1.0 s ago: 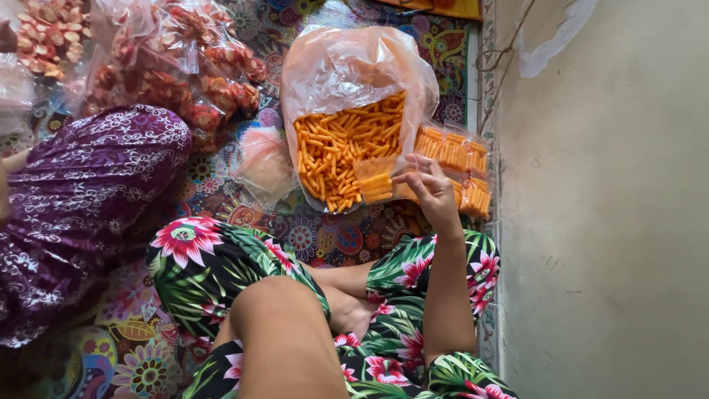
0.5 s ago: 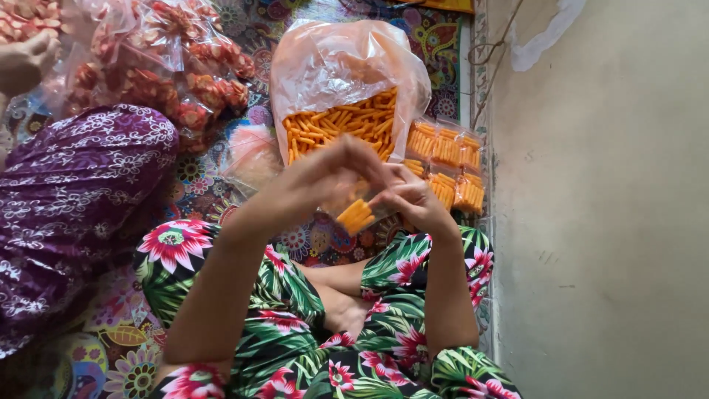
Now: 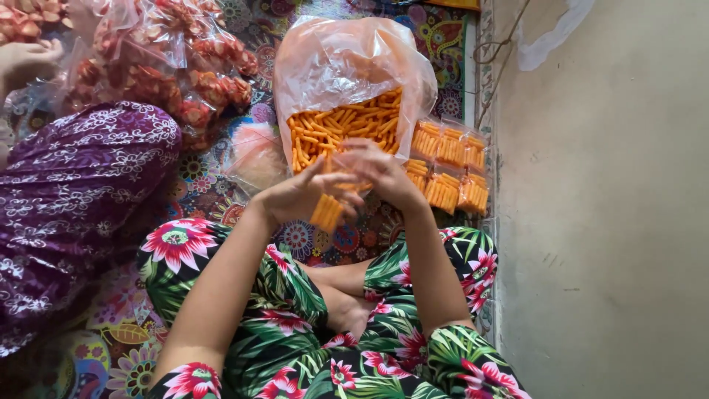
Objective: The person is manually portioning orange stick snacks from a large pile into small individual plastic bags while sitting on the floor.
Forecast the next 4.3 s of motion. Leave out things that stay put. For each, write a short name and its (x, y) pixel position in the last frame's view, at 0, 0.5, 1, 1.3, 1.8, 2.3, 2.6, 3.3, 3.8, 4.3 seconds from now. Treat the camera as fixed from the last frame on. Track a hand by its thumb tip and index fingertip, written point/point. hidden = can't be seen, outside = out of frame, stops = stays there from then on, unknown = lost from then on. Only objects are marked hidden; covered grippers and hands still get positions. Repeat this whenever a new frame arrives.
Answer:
small clear plastic bag of orange sticks: (330, 204) (317, 179) (328, 190) (330, 205) (331, 208) (341, 180) (339, 184) (339, 187) (318, 151) (318, 149)
left hand: (320, 153)/(361, 182) (298, 139)/(336, 148) (319, 150)/(352, 165) (326, 160)/(358, 181) (331, 164)/(360, 188) (330, 167)/(346, 157) (331, 167)/(346, 162) (334, 177)/(340, 163) (299, 144)/(304, 134) (298, 143)/(304, 134)
right hand: (351, 167)/(340, 167) (328, 173)/(331, 168) (360, 149)/(360, 139) (355, 164)/(352, 154) (346, 183)/(341, 176) (372, 172)/(373, 163) (361, 174)/(365, 172) (356, 184)/(362, 195) (370, 148)/(362, 140) (318, 158)/(313, 149)

